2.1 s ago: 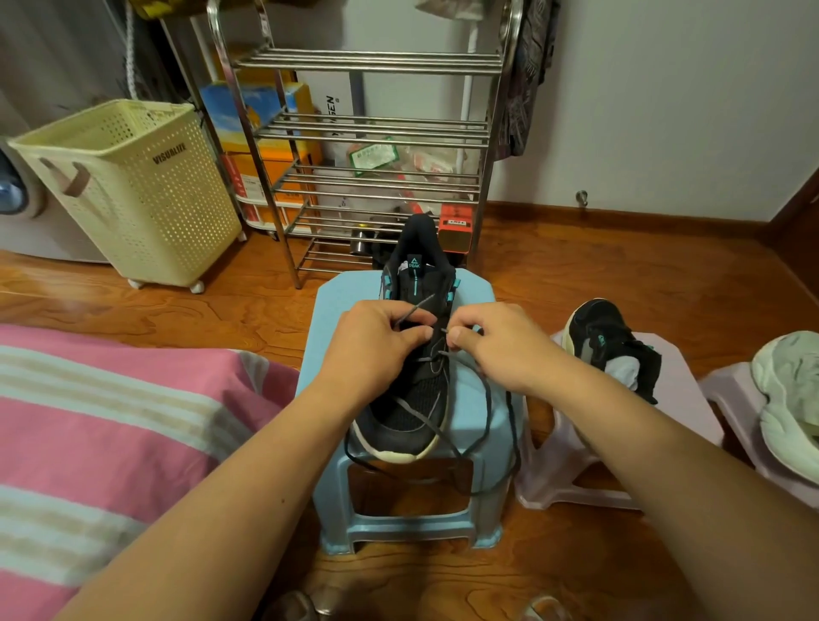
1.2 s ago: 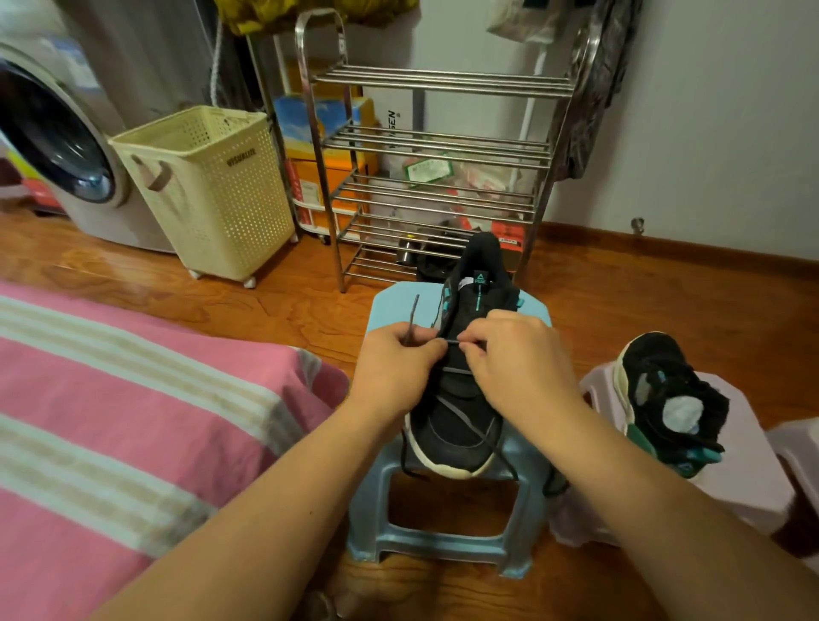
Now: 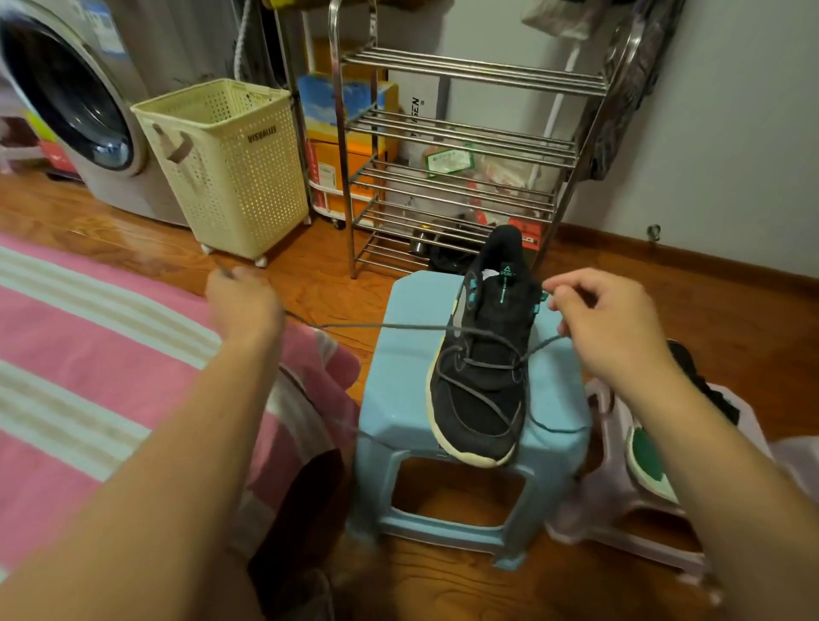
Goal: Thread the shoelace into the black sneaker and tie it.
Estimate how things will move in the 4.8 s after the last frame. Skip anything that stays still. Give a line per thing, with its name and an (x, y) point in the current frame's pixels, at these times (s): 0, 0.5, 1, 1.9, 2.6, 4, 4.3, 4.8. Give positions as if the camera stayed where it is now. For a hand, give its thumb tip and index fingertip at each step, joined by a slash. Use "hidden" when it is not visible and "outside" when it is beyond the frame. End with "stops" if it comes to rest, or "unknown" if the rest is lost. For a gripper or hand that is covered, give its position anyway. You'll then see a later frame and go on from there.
black sneaker with teal eyelets: (486, 352) (486, 352) (486, 352) (484, 355) (483, 354) (489, 352) (498, 351) (507, 355)
dark gray shoelace: (471, 348) (478, 374) (485, 368) (470, 366) (473, 366) (494, 349) (498, 346) (521, 349)
left hand: (238, 275)/(249, 277) (384, 277)/(394, 294) (371, 271)/(379, 283) (457, 325)/(458, 333) (481, 298)/(490, 325) (463, 273)/(479, 321) (491, 297)/(483, 323) (503, 327)/(518, 322)
right hand: (559, 283)/(535, 281) (582, 306)/(568, 318) (593, 290)/(579, 278) (486, 323)/(476, 308) (485, 319)/(479, 327) (538, 330)/(535, 350) (564, 341)/(557, 338) (545, 328)/(537, 338)

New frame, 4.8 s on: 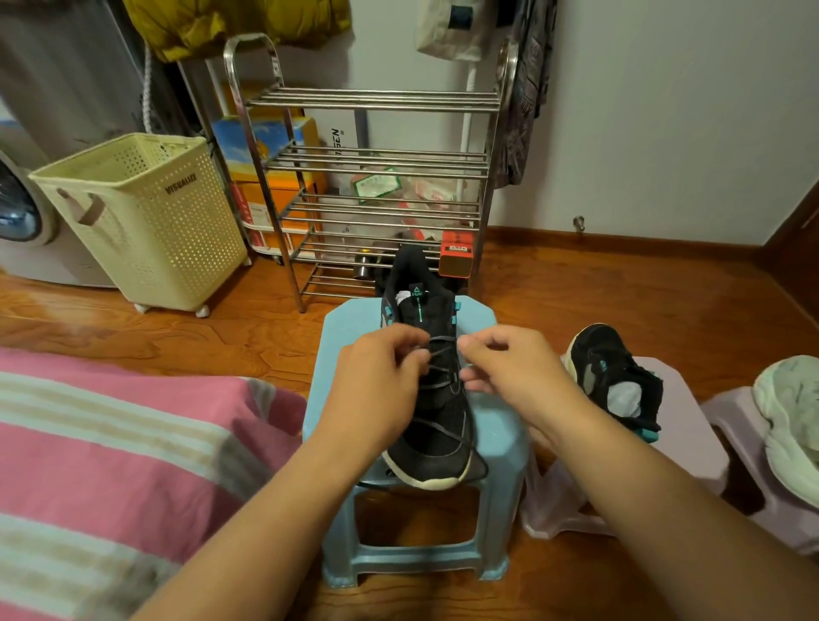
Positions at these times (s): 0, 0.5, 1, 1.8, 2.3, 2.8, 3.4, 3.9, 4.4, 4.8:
black sneaker with teal eyelets: (429, 371) (429, 373) (434, 371) (433, 372) (436, 375) (413, 371) (407, 379) (398, 365) (419, 379) (428, 367)
dark gray shoelace: (439, 364) (447, 360) (452, 355) (449, 356) (453, 359) (422, 359) (419, 359) (393, 354) (417, 366) (423, 357)
left hand: (417, 346)/(430, 338) (435, 334)/(449, 335) (440, 341)/(443, 327) (445, 344)/(446, 328) (449, 342)/(447, 331) (381, 311)/(387, 315) (392, 322)/(402, 329) (337, 328)/(328, 295) (368, 378)/(367, 380) (264, 348)/(261, 328)
right hand: (459, 339)/(455, 349) (480, 341)/(473, 343) (472, 343)/(466, 354) (462, 341)/(455, 355) (462, 344)/(457, 355) (469, 382)/(450, 355) (447, 338)/(415, 320) (456, 330)/(439, 334) (476, 336)/(447, 324) (480, 327)/(463, 321)

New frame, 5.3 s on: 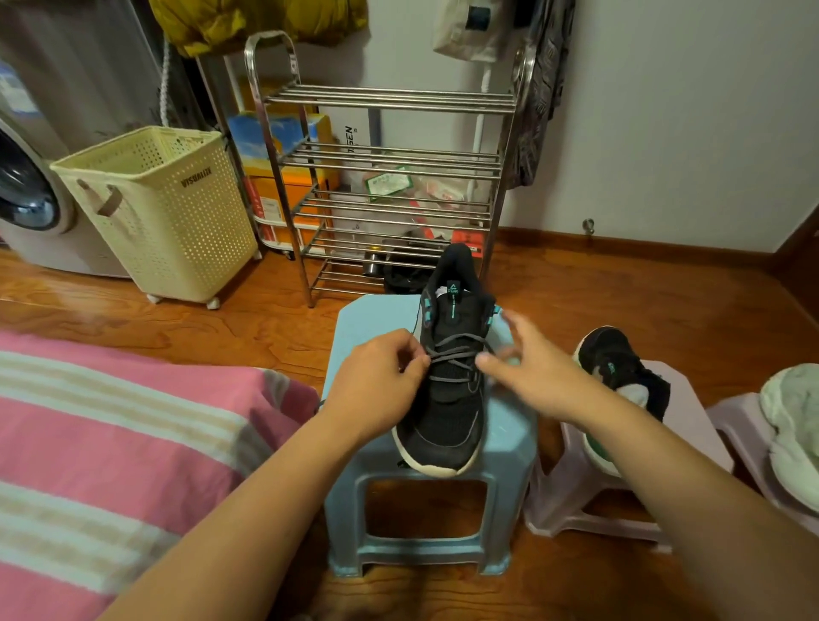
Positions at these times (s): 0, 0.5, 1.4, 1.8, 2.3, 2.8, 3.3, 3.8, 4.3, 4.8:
black sneaker with teal eyelets: (448, 365) (445, 365) (467, 333) (464, 339) (456, 374) (458, 375) (458, 375) (461, 376) (459, 375) (456, 367)
dark gray shoelace: (453, 355) (455, 350) (544, 326) (498, 360) (464, 381) (467, 374) (468, 368) (468, 371) (468, 371) (464, 358)
left hand: (422, 352)/(422, 356) (413, 321)/(427, 325) (480, 343)/(482, 336) (482, 329)/(476, 336) (468, 331)/(467, 351) (472, 330)/(479, 349) (468, 341)/(476, 333) (474, 342)/(479, 336) (470, 339)/(479, 329) (443, 317)/(453, 319)
right hand: (476, 358)/(487, 318) (598, 321)/(595, 329) (546, 310)/(531, 333) (496, 362)/(499, 371) (495, 339)/(488, 359) (488, 342)/(485, 369) (478, 340)/(483, 373) (489, 344)/(490, 372) (477, 346)/(487, 370) (477, 323)/(490, 335)

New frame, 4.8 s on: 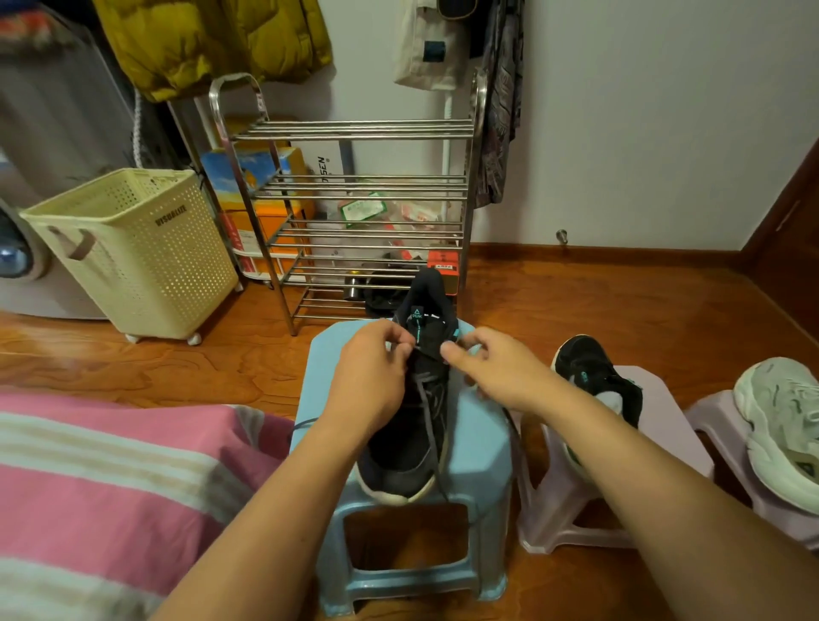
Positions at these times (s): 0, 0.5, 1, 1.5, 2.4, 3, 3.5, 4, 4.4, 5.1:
black sneaker with teal eyelets: (416, 391) (406, 391) (414, 391) (426, 394) (440, 401) stops
dark gray shoelace: (427, 380) (408, 378) (414, 371) (421, 379) (385, 379) (423, 390) (402, 412) (442, 378) (439, 390) (447, 386)
left hand: (404, 340)/(413, 342) (234, 359)/(214, 334) (295, 327)/(297, 334) (402, 414)/(398, 407) (308, 373)/(309, 366) (299, 374)/(303, 347) (380, 382)/(399, 392) (348, 422)/(366, 431) (336, 379)/(354, 387) (395, 348)/(408, 344)
right hand: (437, 344)/(454, 355) (445, 329)/(450, 349) (459, 322)/(460, 352) (472, 328)/(479, 353) (413, 394)/(420, 414) (525, 276)/(517, 273) (392, 339)/(389, 385) (525, 278)/(501, 266) (467, 318)/(456, 315) (507, 342)/(498, 334)

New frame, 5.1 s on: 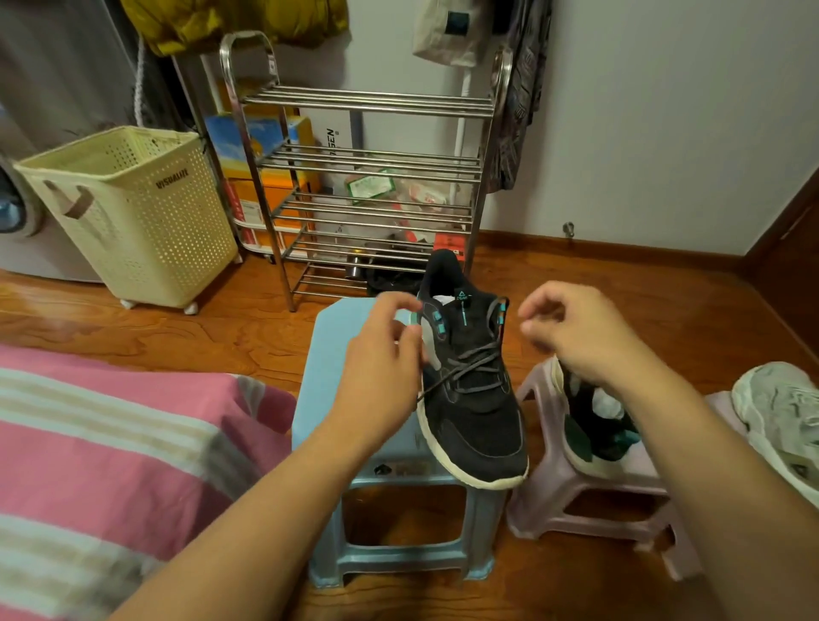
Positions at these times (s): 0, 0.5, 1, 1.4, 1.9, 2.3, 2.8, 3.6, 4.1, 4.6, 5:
black sneaker with teal eyelets: (467, 375) (481, 371) (478, 376) (483, 379) (475, 380) (476, 382) (467, 378) (460, 379) (460, 379) (441, 386) (440, 387)
dark gray shoelace: (463, 366) (488, 358) (481, 362) (487, 364) (487, 364) (485, 365) (463, 370) (454, 375) (452, 378) (443, 362) (431, 370)
left hand: (412, 325)/(426, 321) (477, 342)/(477, 343) (471, 343)/(471, 349) (483, 348)/(476, 345) (481, 348)/(474, 349) (482, 357)/(475, 348) (401, 341)/(417, 317) (426, 340)/(430, 355) (437, 340)/(433, 348) (401, 336)/(416, 336) (395, 351)/(425, 329)
right hand: (524, 326)/(517, 318) (510, 342)/(493, 333) (482, 336)/(483, 343) (498, 329)/(486, 318) (489, 300)/(480, 291) (470, 307)/(455, 301) (538, 289)/(526, 274) (457, 340)/(442, 328) (445, 341)/(437, 339) (618, 333)/(605, 336) (435, 350)/(435, 344)

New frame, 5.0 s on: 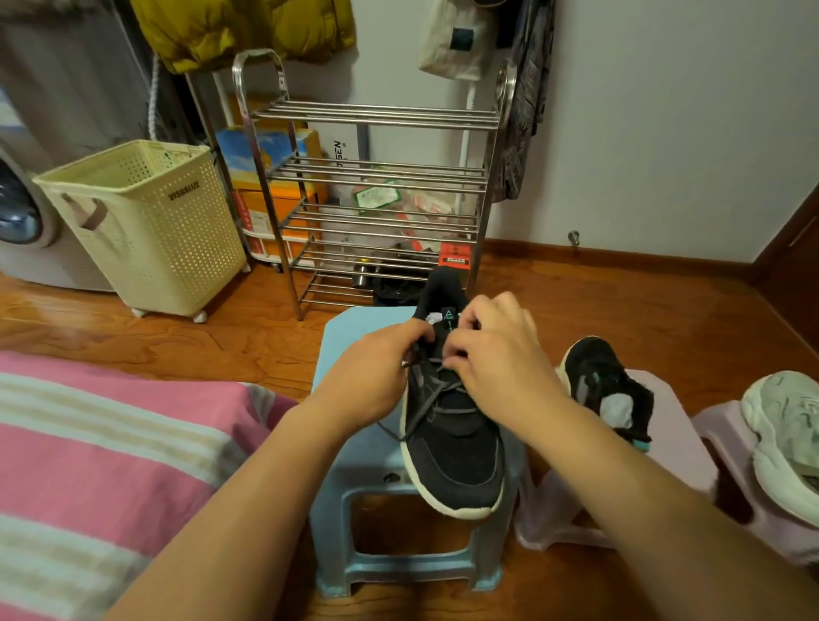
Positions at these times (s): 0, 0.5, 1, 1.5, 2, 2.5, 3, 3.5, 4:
black sneaker with teal eyelets: (448, 397) (425, 395) (440, 391) (422, 399) stops
dark gray shoelace: (439, 380) (430, 368) (438, 367) (422, 380) (430, 375) (440, 378) (441, 382) (442, 381) (431, 383)
left hand: (403, 362)/(433, 339) (355, 369)/(409, 334) (418, 361)/(424, 324) (406, 346)/(409, 333) (426, 375)/(412, 325) (422, 344)/(416, 343) (426, 356)/(418, 337) (424, 360)/(420, 348) (387, 316)/(394, 293)
right hand: (442, 360)/(442, 354) (491, 315)/(479, 302) (447, 322)/(440, 329) (420, 366)/(427, 365) (441, 337)/(440, 345) (451, 329)/(446, 319) (433, 345)/(454, 314) (436, 314)/(444, 329) (462, 312)/(460, 333)

